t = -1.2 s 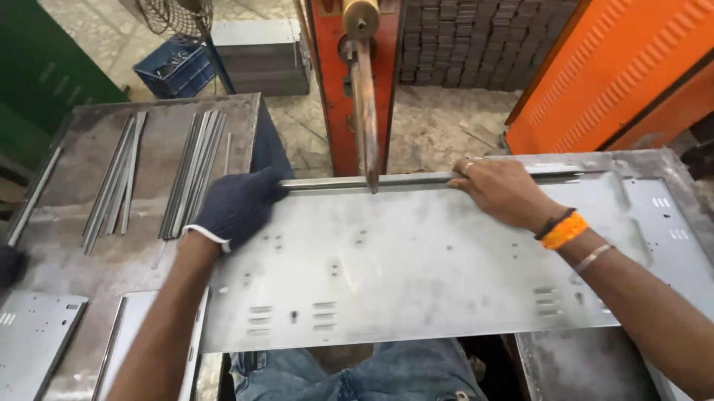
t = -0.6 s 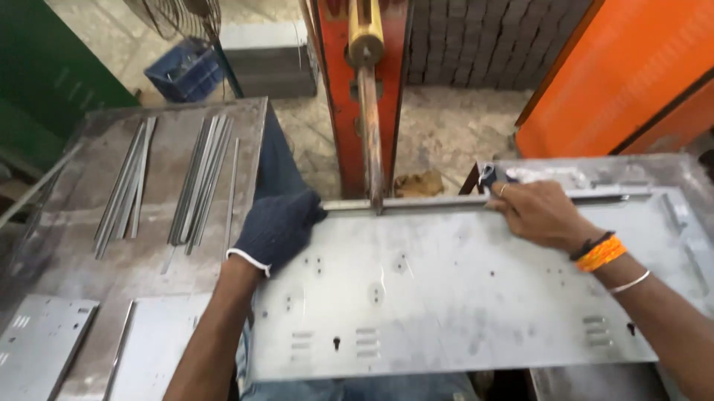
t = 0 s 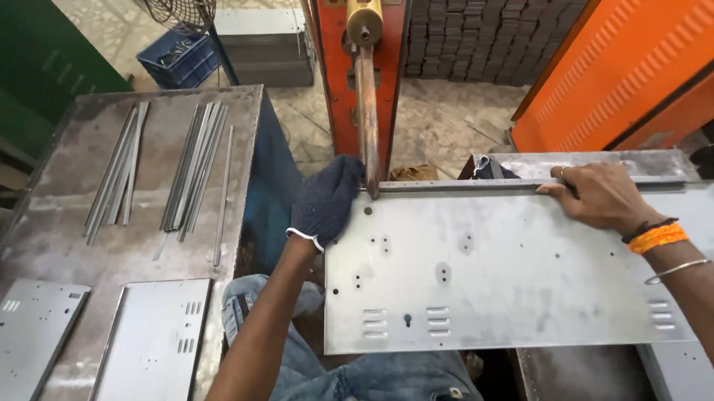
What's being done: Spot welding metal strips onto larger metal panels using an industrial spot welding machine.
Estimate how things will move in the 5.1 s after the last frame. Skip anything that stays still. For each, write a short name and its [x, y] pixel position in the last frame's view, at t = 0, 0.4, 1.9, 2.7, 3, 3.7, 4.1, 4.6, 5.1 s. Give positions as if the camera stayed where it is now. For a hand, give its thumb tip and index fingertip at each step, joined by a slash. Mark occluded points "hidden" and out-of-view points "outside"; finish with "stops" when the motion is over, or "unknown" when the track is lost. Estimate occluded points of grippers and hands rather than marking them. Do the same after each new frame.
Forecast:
grey metal panel with vent slots: [522, 268] [498, 263] [291, 273] [257, 311] [313, 396] outside outside [166, 311] hidden
long narrow metal bar: [522, 184] [512, 179] [300, 191] [245, 222] [295, 299] [483, 233] [386, 284] [492, 312] [649, 355]
left hand: [354, 166]/[358, 170] [334, 161]/[341, 160] [341, 193]/[327, 194] [292, 224]/[276, 229] [353, 287]/[343, 288] [238, 344]/[242, 329] [80, 390]/[68, 380] [466, 295]/[474, 293] [531, 306]/[535, 307]
right hand: [543, 188]/[564, 187] [532, 193]/[552, 187] [403, 186]/[414, 184] [427, 185]/[421, 188] [414, 294]/[407, 256] [544, 242]/[555, 232] [441, 296]/[444, 293] [489, 330]/[503, 322] [620, 305]/[628, 304]

